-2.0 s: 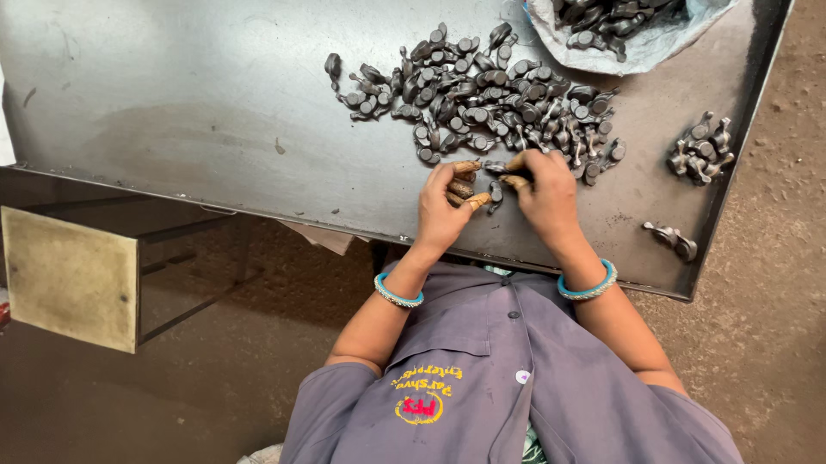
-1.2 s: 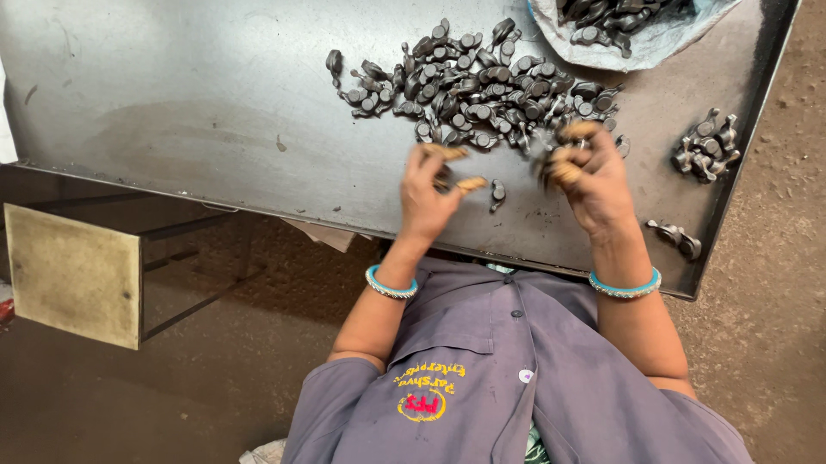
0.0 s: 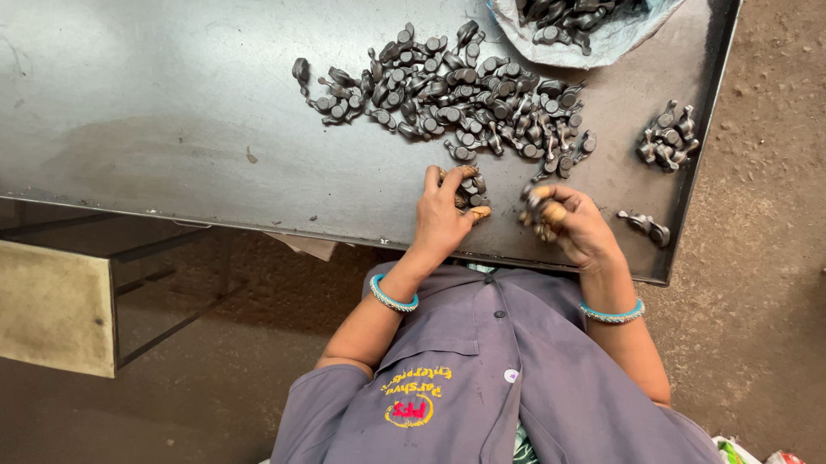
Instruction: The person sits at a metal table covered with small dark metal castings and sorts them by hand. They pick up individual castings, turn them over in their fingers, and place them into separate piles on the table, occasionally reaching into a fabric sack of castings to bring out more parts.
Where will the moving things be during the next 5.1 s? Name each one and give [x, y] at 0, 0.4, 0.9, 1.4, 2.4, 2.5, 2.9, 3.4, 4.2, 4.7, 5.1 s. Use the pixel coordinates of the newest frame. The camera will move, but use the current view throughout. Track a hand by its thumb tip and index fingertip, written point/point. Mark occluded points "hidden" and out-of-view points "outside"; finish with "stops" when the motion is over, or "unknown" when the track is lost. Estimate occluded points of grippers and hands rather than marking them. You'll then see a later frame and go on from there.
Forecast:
handful of dark metal castings: [471, 189] [470, 192] [480, 180] [484, 177] [487, 179] [491, 181] [501, 167] [501, 167] hidden hidden hidden
dark metal casting: hidden hidden [527, 205] [558, 198] hidden hidden hidden hidden hidden hidden hidden
dark metal casting: hidden hidden [565, 166] [565, 166] [563, 174] [555, 181] [535, 204] [525, 205] hidden hidden hidden
dark metal casting: hidden hidden hidden hidden hidden hidden hidden hidden [493, 172] [541, 189] [533, 186]
left hand: [478, 209]/[469, 170] [474, 211]/[466, 174] [483, 198]/[477, 160] [480, 201]/[470, 165] [492, 201]/[480, 166] [496, 202]/[481, 169] [508, 201]/[514, 181] [506, 201]/[508, 191] [460, 181]/[463, 170] [441, 157]/[418, 134] [357, 125]/[300, 27]
right hand: [542, 202]/[531, 193] [553, 172]/[569, 145] [527, 223]/[534, 192] [577, 191]/[559, 183] [554, 184]/[564, 165] [547, 194]/[558, 175] [554, 201]/[540, 192] [551, 197]/[532, 199] [489, 193]/[495, 169] [547, 200]/[549, 176] [540, 197]/[537, 180]

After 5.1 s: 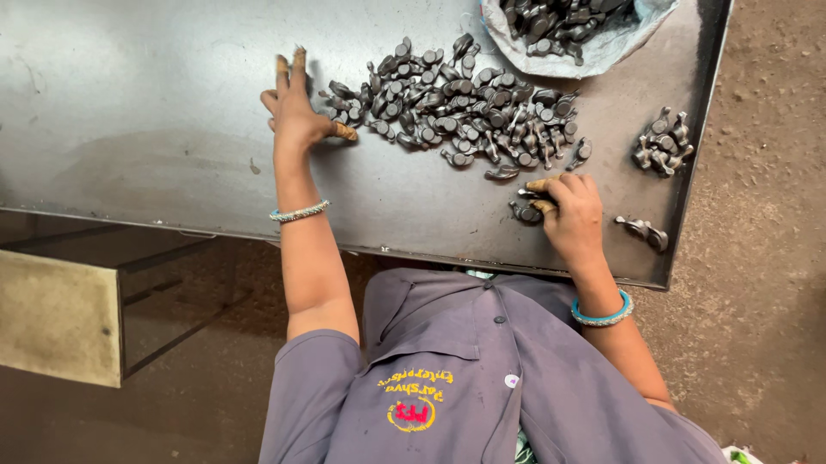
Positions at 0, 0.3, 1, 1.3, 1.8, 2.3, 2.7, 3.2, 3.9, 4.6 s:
dark metal casting: [533, 193] [551, 196] hidden hidden hidden hidden hidden hidden hidden hidden
dark metal casting: [525, 213] [525, 213] [525, 213] [525, 213] [525, 213] [525, 213] [532, 210] [558, 203] hidden hidden
dark metal casting: [501, 171] [501, 171] [501, 171] [505, 179] [543, 198] hidden hidden hidden hidden hidden
handful of dark metal castings: [339, 103] [342, 109] [388, 174] [445, 192] [486, 191] [482, 192] [480, 194] [483, 194] [478, 200] hidden
left hand: [359, 136]/[302, 42] [368, 153]/[333, 75] [407, 203]/[387, 156] [455, 215]/[445, 170] [488, 216]/[475, 176] [474, 219]/[461, 183] [476, 215]/[463, 181] [473, 216]/[462, 181] [475, 221]/[458, 186] [503, 214]/[511, 184]
right hand: [540, 204]/[536, 187] [560, 202]/[555, 184] [568, 155]/[593, 118] [511, 186]/[510, 170] [561, 198]/[547, 188] [606, 144]/[619, 126] [528, 222]/[541, 208] [572, 201]/[559, 194] [514, 195]/[495, 173] [546, 212]/[540, 198]

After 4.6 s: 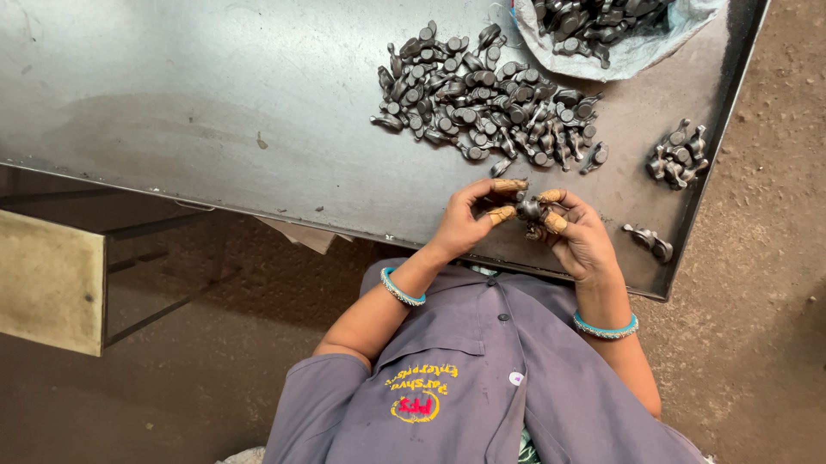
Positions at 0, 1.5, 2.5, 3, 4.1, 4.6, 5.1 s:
dark metal casting: hidden [497, 225] [497, 225] [532, 204] hidden hidden hidden
dark metal casting: [501, 166] [501, 166] [500, 166] [499, 182] [505, 205] [545, 205] hidden
dark metal casting: hidden hidden hidden hidden [481, 169] [500, 199] [497, 196]
left hand: [507, 212]/[518, 183] [496, 193]/[497, 183] [486, 185]/[494, 160] [488, 195]/[498, 176] [476, 181]/[478, 161] [491, 208]/[501, 189] [475, 161]/[465, 99]
right hand: [549, 214]/[545, 199] [529, 209]/[533, 190] [534, 204]/[545, 180] [541, 210]/[547, 190] [502, 213]/[509, 198] [557, 206]/[549, 193] [593, 153]/[607, 146]

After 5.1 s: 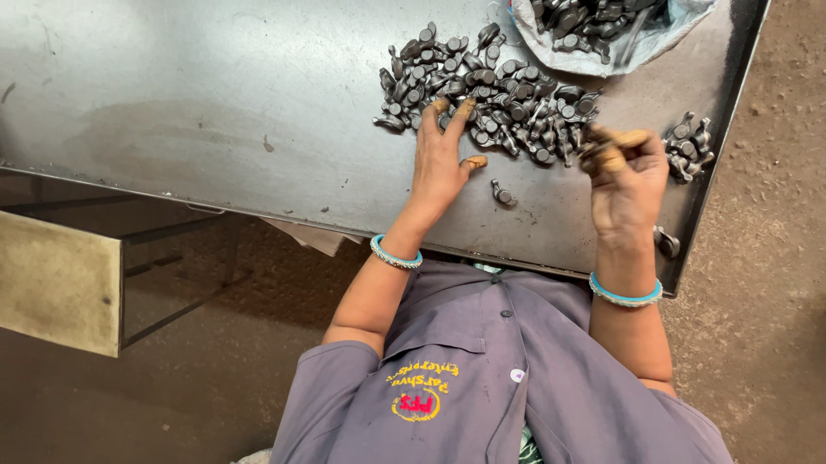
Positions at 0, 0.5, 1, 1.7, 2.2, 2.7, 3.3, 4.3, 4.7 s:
dark metal casting: [502, 195] [526, 190] [535, 215] hidden hidden hidden hidden hidden hidden
dark metal casting: hidden [496, 176] [510, 191] [514, 197] [542, 203] hidden hidden hidden hidden
dark metal casting: hidden [477, 164] [484, 188] [474, 180] [480, 180] [506, 189] [506, 189] [507, 193] [545, 196]
dark metal casting: hidden hidden hidden [507, 145] [507, 145] [507, 145] [525, 184] hidden hidden
handful of dark metal castings: hidden hidden hidden hidden hidden [395, 117] [401, 124] [450, 166] [460, 173]
left hand: [479, 160]/[468, 99] [480, 178]/[479, 150] [480, 199]/[483, 175] [470, 192]/[465, 171] [482, 194]/[475, 171] [490, 192]/[482, 159] [419, 157]/[402, 102] [460, 185]/[445, 150] [471, 194]/[459, 158]
right hand: [597, 149]/[611, 142] [526, 197]/[541, 181] [544, 214]/[538, 201] [509, 208]/[520, 188] [558, 197]/[545, 186] [543, 154]/[561, 124] [529, 190]/[540, 167] [486, 205]/[510, 181] [558, 200]/[559, 178]

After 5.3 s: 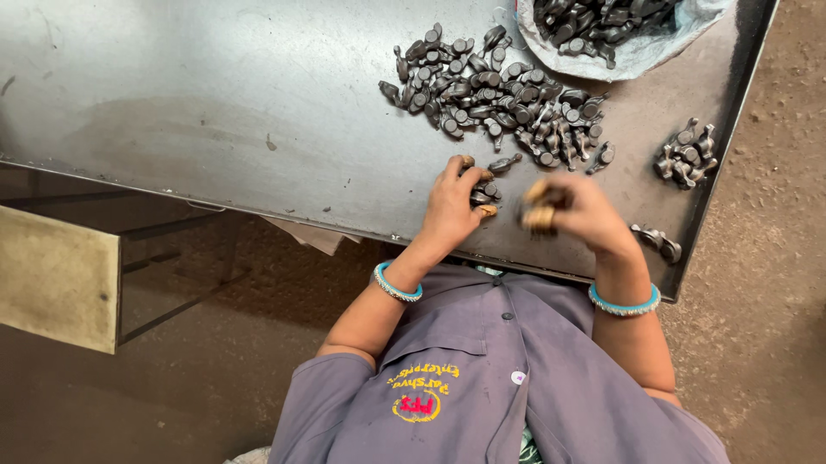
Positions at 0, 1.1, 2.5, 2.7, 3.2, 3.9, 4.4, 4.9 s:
dark metal casting: hidden hidden [506, 221] [506, 221] [506, 221] [511, 218] [545, 201] [539, 211]
dark metal casting: [505, 164] [505, 164] [505, 164] [505, 164] [500, 167] [498, 169] [496, 191] [495, 191]
left hand: [491, 211]/[487, 175] [510, 219]/[503, 203] [487, 198]/[489, 182] [487, 196]/[488, 179] [494, 185]/[504, 150] [493, 191]/[498, 157] [503, 206]/[507, 173] [513, 210]/[521, 201]
right hand: [534, 207]/[531, 190] [545, 208]/[540, 189] [523, 211]/[525, 193] [532, 197]/[542, 180] [526, 225]/[524, 204] [501, 228]/[514, 211] [555, 211]/[573, 188] [546, 208]/[549, 198]

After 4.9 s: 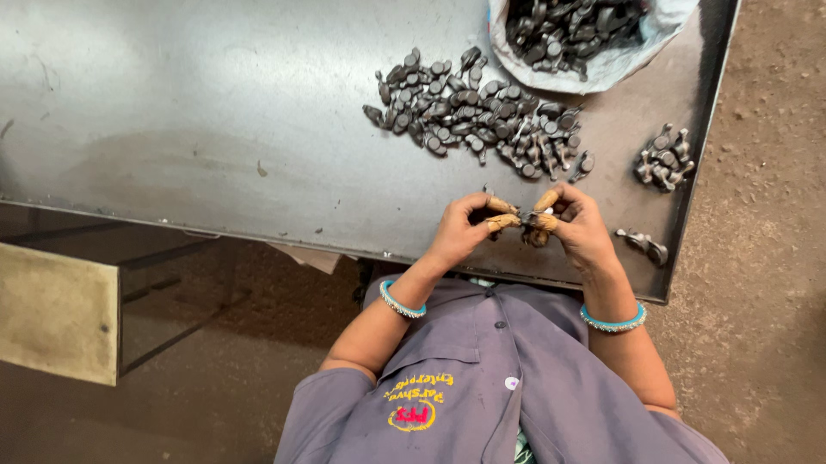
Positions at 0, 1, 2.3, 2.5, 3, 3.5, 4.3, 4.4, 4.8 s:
blue and white woven sack of castings: [585, 36] outside outside outside [632, 35] stops
large heap of dark metal castings: [475, 115] [475, 115] [475, 115] [475, 115] [484, 120] [489, 146] stops
dark metal casting: [484, 203] [482, 203] [482, 203] [482, 203] [482, 203] [482, 203] [508, 236] [521, 235] [558, 219]
left hand: [505, 220]/[512, 211] [511, 3]/[494, 17] outside outside [461, 137]/[473, 59] [464, 167]/[493, 102] [428, 191]/[408, 119] [431, 190]/[406, 128] [461, 190]/[447, 162]
right hand: [536, 217]/[539, 206] [594, 70]/[607, 72] [674, 25]/[658, 51] [649, 53]/[642, 72] [520, 178]/[544, 129] [534, 211]/[535, 166] [507, 251]/[510, 233] [513, 244]/[524, 228] [577, 214]/[560, 209]

